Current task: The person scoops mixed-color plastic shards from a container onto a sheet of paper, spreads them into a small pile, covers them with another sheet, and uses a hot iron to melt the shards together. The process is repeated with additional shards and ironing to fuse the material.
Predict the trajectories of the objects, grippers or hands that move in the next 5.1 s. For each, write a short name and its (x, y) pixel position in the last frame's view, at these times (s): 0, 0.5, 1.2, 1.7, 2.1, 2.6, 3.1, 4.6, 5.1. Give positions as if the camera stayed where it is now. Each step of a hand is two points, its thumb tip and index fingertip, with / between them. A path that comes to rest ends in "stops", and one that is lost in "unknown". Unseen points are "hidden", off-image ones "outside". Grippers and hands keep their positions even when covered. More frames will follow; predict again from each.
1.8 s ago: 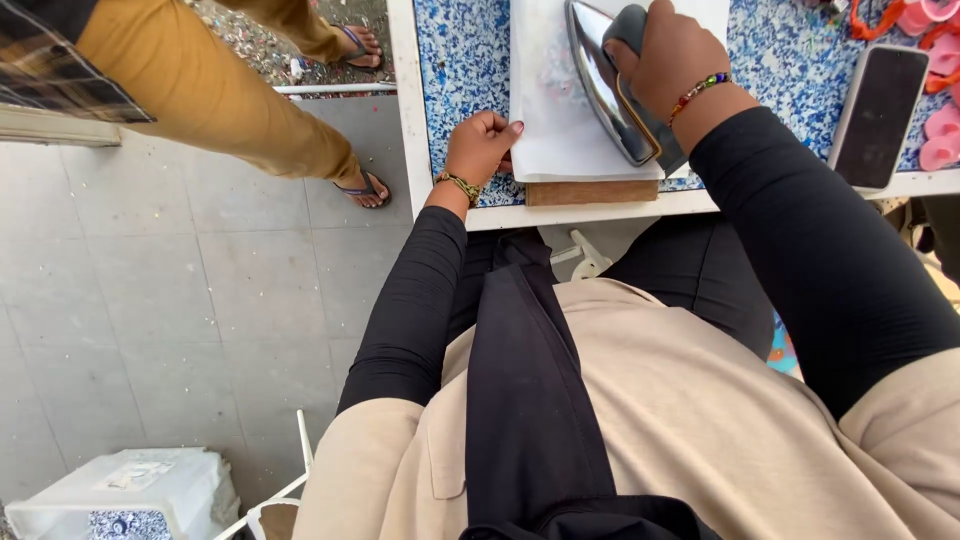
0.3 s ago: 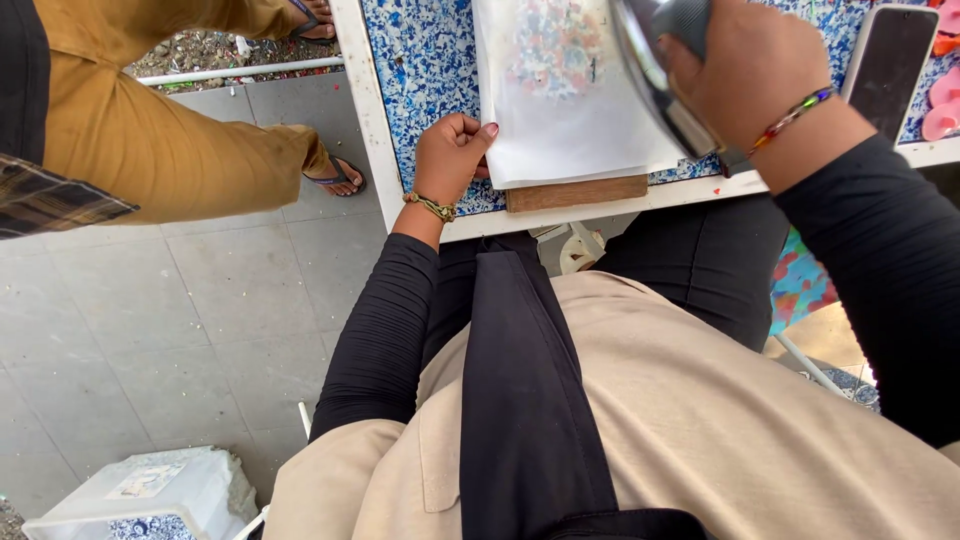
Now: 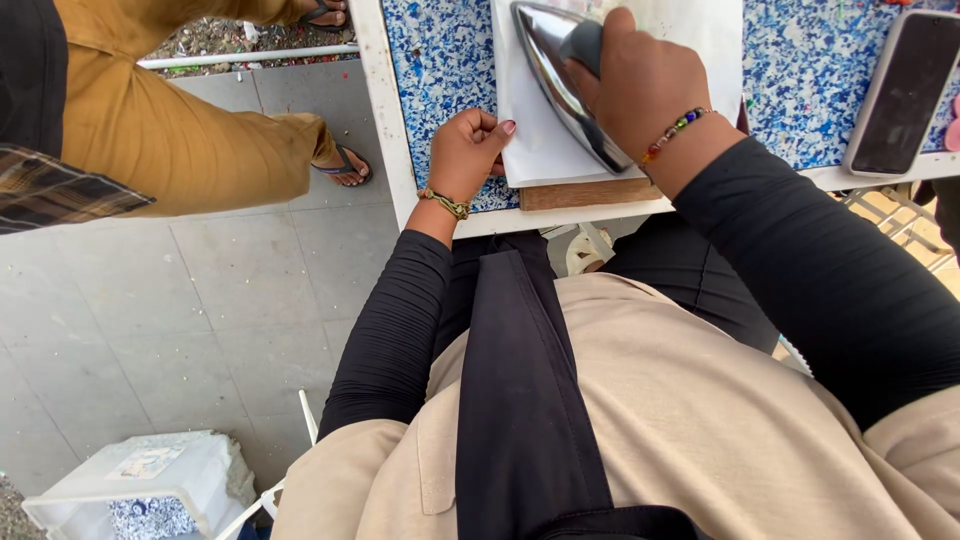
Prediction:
steel clothes iron with grey handle: (576, 83) (566, 49) (613, 67) (726, 70) (652, 78) (601, 51) (619, 65) (747, 68) (735, 83)
white paper cover sheet: (607, 75) (598, 69) (585, 66) (588, 55) (585, 59) (594, 62) (594, 62) (588, 71) (600, 96)
left hand: (512, 124)/(506, 135) (509, 124)/(504, 133) (504, 119)/(493, 119) (572, 183)/(590, 150) (573, 194)/(586, 158) (569, 209)/(590, 171) (570, 213)/(591, 172) (647, 166)/(663, 136) (654, 229)/(645, 202)
right hand: (573, 67)/(618, 47) (554, 7)/(585, 7) (612, 30)/(650, 11) (755, 9)/(773, 0) (652, 48)/(704, 24) (605, 30)/outside (619, 28)/(666, 3) (805, 11)/(808, 11) (745, 20)/(773, 21)

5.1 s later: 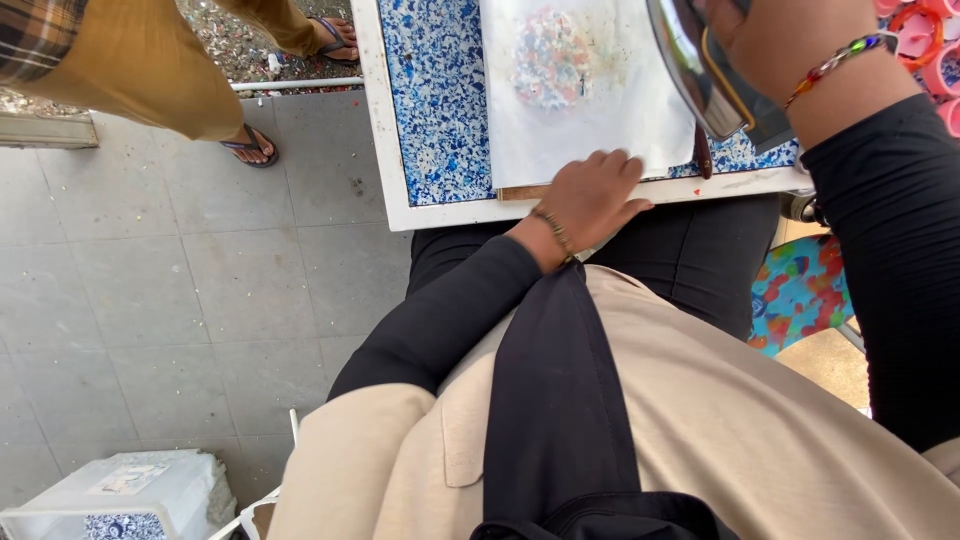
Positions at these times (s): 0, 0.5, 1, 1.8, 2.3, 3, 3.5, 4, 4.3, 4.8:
steel clothes iron with grey handle: (711, 63) (564, 103) (576, 103) (567, 70) (574, 58) (567, 57) (569, 55) (566, 52) (569, 113) (575, 59)
white paper cover sheet: (588, 75) (609, 51) (605, 45) (605, 46) (603, 56) (601, 61) (610, 56) (593, 66) (604, 63) (598, 72)
left hand: (640, 203)/(631, 176) (520, 153)/(510, 157) (516, 156)/(507, 164) (514, 154)/(505, 162) (514, 154)/(505, 164) (513, 154)/(504, 164) (513, 158)/(505, 168) (509, 150)/(501, 163) stops
right hand: (717, 2)/(742, 6) (557, 99)/(595, 81) (574, 92)/(617, 72) (569, 55)/(616, 28) (585, 60)/outside outside/(569, 9) (560, 15)/outside (561, 27)/outside (562, 107)/(593, 76) (556, 48)/(580, 29)

